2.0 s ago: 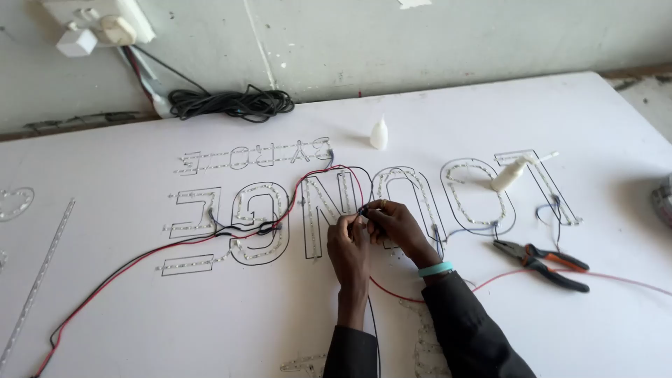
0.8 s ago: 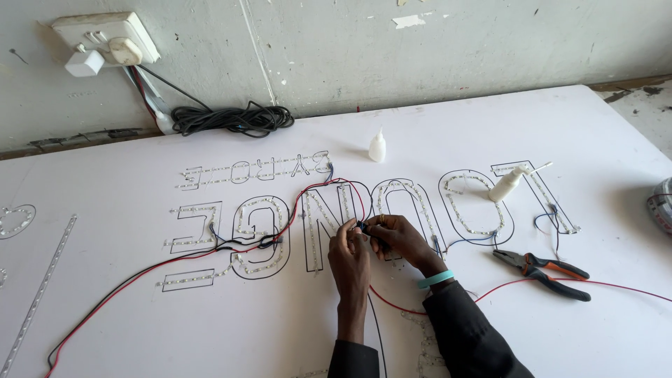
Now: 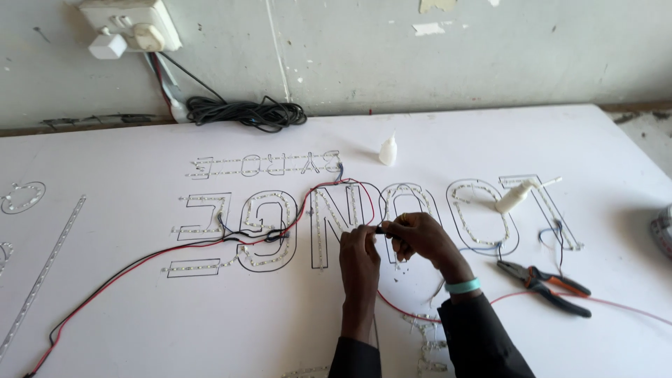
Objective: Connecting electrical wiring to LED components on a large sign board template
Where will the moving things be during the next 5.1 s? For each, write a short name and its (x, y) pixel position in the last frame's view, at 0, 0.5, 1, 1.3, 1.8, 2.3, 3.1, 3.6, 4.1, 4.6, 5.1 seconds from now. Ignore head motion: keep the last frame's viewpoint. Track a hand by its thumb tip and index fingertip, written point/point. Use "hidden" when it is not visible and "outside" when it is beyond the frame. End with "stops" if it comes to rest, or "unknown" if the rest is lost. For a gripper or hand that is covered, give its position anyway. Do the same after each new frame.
piece of black electrical tape: (379, 230) (362, 221) (365, 213) (365, 212) (373, 220) (375, 234) (375, 216) (383, 232) (378, 227) (375, 225) (383, 233)
right hand: (383, 226)/(387, 238) (391, 211)/(377, 197) (371, 223)/(370, 218) (364, 216)/(367, 213) (371, 218)/(371, 211) (375, 238)/(369, 221) (373, 211)/(376, 215) (388, 223)/(379, 217) (375, 223)/(374, 220) (370, 217)/(371, 215) (388, 222)/(371, 215)

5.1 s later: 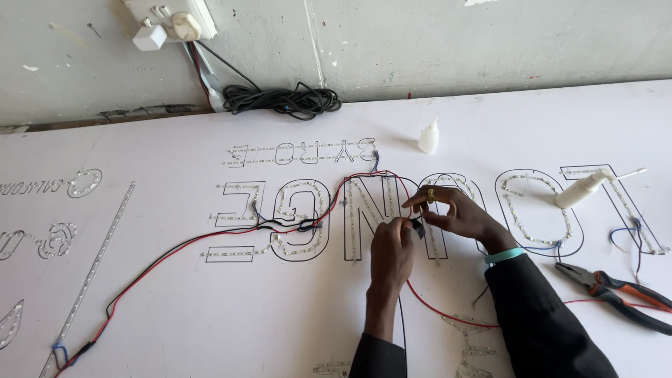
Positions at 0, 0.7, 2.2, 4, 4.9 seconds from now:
piece of black electrical tape: (418, 227) (404, 218) (414, 218) hidden hidden
long black wire: (412, 223) (405, 221) (419, 220) (426, 223) outside
left hand: (405, 226)/(412, 225) (408, 227)/(399, 216) (411, 227)/(411, 219) (405, 212)/(404, 218) outside
right hand: (424, 215)/(405, 207) (404, 209)/(405, 208) (411, 215)/(411, 220) (410, 296)/(411, 296) outside

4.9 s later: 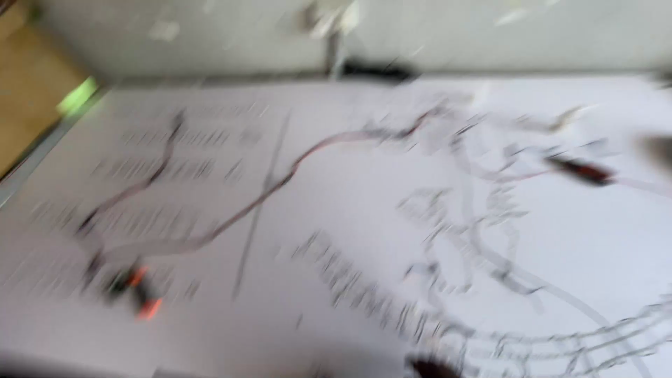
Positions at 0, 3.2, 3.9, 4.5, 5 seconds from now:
piece of black electrical tape: hidden outside (375, 374) (376, 377) outside
left hand: (330, 349)/(324, 335) outside (345, 371)/(345, 373) (368, 376)/(370, 374) (364, 373)/outside
right hand: (405, 367)/(405, 346) outside/(363, 371) outside outside outside

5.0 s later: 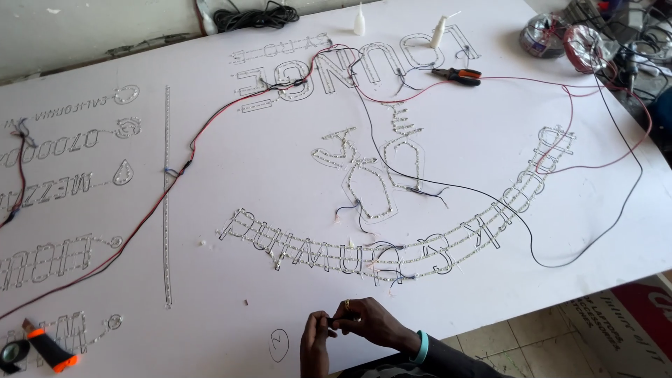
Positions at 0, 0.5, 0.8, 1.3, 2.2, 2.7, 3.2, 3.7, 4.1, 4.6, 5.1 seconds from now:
piece of black electrical tape: (332, 322) (341, 324) (376, 292) (365, 184) (353, 64) (350, 59) (352, 63) (359, 56) (362, 52) (358, 56) (356, 58)
long red wire: (350, 68) (350, 68) (350, 68) (350, 68) (353, 64) (355, 59) (354, 61) (359, 56) (360, 53) (357, 58) (357, 59)
left hand: (323, 318)/(331, 320) (332, 315)/(342, 324) (369, 281)/(377, 291) (369, 131)/(377, 145) (345, 62)/(349, 67) (349, 63)/(357, 67) (350, 65)/(350, 64) (358, 62)/(360, 57) stops
right hand: (333, 324)/(336, 327) (341, 328)/(349, 334) (375, 293)/(381, 299) unknown

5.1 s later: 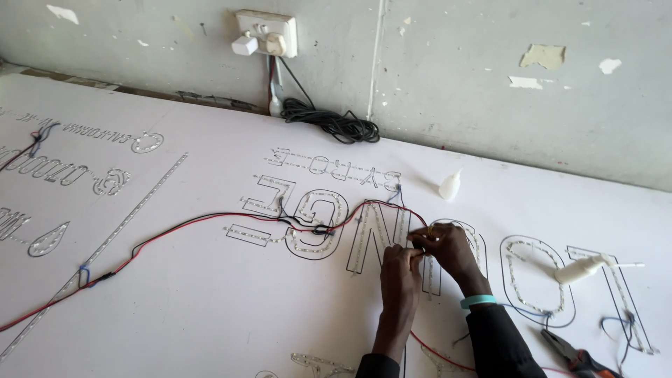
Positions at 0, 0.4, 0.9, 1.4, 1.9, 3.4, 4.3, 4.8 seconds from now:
left hand: (418, 256)/(421, 250) (407, 258)/(416, 259) (413, 257)/(421, 261) (413, 253)/(416, 242) (399, 249)/(411, 249) (405, 249)/(416, 248) (419, 252)/(421, 248) (403, 249)/(415, 251)
right hand: (414, 238)/(411, 238) (432, 256)/(409, 234) (417, 242)/(413, 238) (411, 237)/(409, 234) (422, 250)/(405, 232) (423, 251)/(414, 237) (416, 243)/(417, 241) (418, 252)/(420, 248)

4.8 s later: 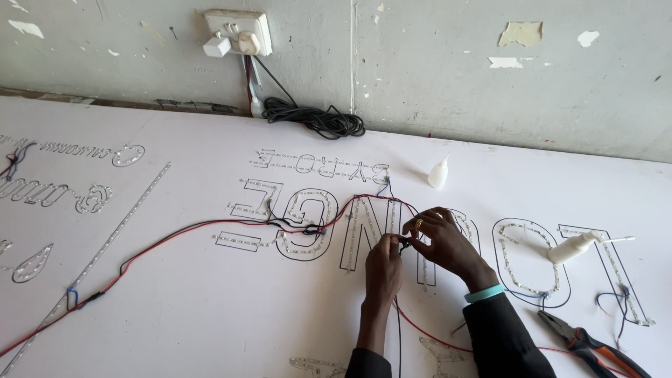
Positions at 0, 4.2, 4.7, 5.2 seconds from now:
long red wire: (403, 242) (374, 287) (374, 287) hidden

